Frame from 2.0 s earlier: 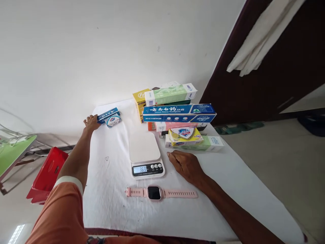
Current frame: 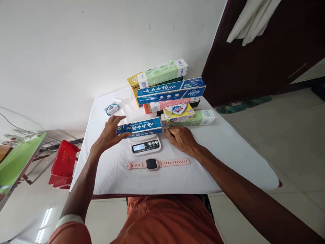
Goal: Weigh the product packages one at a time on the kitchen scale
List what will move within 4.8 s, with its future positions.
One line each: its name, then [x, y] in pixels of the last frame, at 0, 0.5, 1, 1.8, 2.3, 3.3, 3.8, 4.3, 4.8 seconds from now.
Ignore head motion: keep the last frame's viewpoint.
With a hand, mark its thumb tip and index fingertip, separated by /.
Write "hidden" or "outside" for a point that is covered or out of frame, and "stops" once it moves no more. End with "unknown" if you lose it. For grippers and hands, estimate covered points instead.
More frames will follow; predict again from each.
blue toothpaste box: [139, 127] [145, 121] [191, 103] [183, 106] stops
white and blue soap box: [112, 108] [112, 108] [112, 108] [113, 107] [110, 114] [138, 129] [138, 129] [125, 124] [181, 95]
left hand: [131, 133]/[127, 118] [138, 132]/[134, 118] [181, 111]/[180, 94] [116, 113]/[109, 104] [114, 117]/[108, 113] [132, 125]/[121, 107] [137, 131]/[130, 114] [130, 130]/[125, 119] [188, 104]/[180, 88]

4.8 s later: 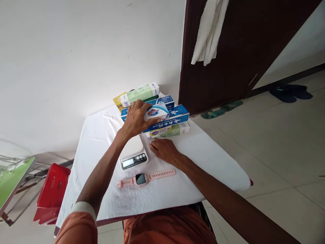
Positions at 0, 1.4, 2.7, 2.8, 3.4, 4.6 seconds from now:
light green toothpaste box: [140, 94] [140, 94] [140, 94] [141, 94] [100, 108] [125, 148]
left hand: [161, 120]/[155, 107] [112, 148]/[110, 143] [135, 105]/[128, 94] [138, 103]/[131, 91] [99, 124]/[92, 113] [118, 155]/[115, 136]

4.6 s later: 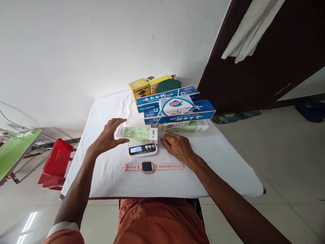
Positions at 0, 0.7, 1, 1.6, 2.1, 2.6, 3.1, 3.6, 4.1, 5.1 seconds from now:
light green toothpaste box: [137, 134] [106, 120] [105, 108] [102, 108] stops
blue toothpaste box: [168, 97] [168, 97] [168, 97] [168, 97] [172, 93] [173, 88] [135, 85] [132, 139] [135, 133] [106, 133]
left hand: [129, 140]/[128, 120] [102, 127]/[100, 119] [103, 113]/[102, 108] [148, 101]/[146, 88] [152, 104]/[155, 95] [154, 102]/[154, 92] [123, 102]/[119, 90] [117, 145]/[122, 134] [123, 137]/[127, 124] [100, 139]/[100, 130]

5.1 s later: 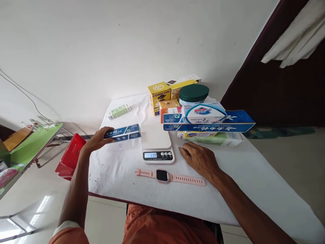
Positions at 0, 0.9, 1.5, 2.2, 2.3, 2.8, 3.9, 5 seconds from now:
blue toothpaste box: [209, 123] [209, 123] [209, 123] [209, 123] [209, 123] [209, 123] [209, 123] [205, 111]
white and blue soap box: [204, 113] [204, 113] [200, 109] [154, 135] [154, 136] [154, 136] [118, 120] [116, 122]
blue toothpaste box: [122, 134] [119, 114] stops
left hand: [116, 138]/[116, 129] [135, 106]/[134, 99] [200, 117]/[193, 101] [154, 142]/[152, 130] [153, 143]/[150, 127] [150, 138]/[147, 122] [120, 124]/[118, 117] [189, 126]/[183, 110]

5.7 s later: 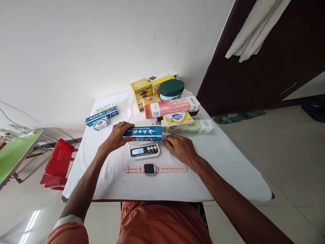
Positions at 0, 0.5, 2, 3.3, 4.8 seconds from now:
blue toothpaste box: [141, 134] [137, 134] [104, 104] stops
yellow soap box: [178, 120] [178, 120] [178, 120] [167, 121] [128, 119]
left hand: [135, 138]/[136, 126] [126, 131]/[119, 112] [105, 109]/[102, 102] [167, 130]/[160, 118] [132, 126]/[129, 116]

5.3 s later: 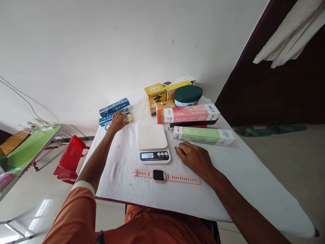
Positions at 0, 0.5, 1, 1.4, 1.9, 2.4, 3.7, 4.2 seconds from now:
pink toothpaste box: [190, 114] [193, 113] [191, 112] [153, 134] [154, 137] [155, 137] [117, 113] [117, 113]
light green toothpaste box: [203, 136] [203, 136] [203, 136] [203, 136] [203, 136] [203, 136] [203, 136] [210, 134]
left hand: [128, 123]/[128, 116] [175, 120]/[171, 106] [183, 120]/[176, 110] [145, 139]/[143, 130] [143, 134]/[140, 118] [155, 145]/[154, 132] [187, 130]/[188, 123] [195, 136]/[202, 130]
right hand: [178, 147]/[183, 156] [179, 146]/[181, 153] [179, 146]/[180, 152] [177, 147]/[180, 153] [178, 147]/[181, 153] [177, 147]/[182, 155] [178, 146]/[179, 151] [178, 146]/[179, 150]

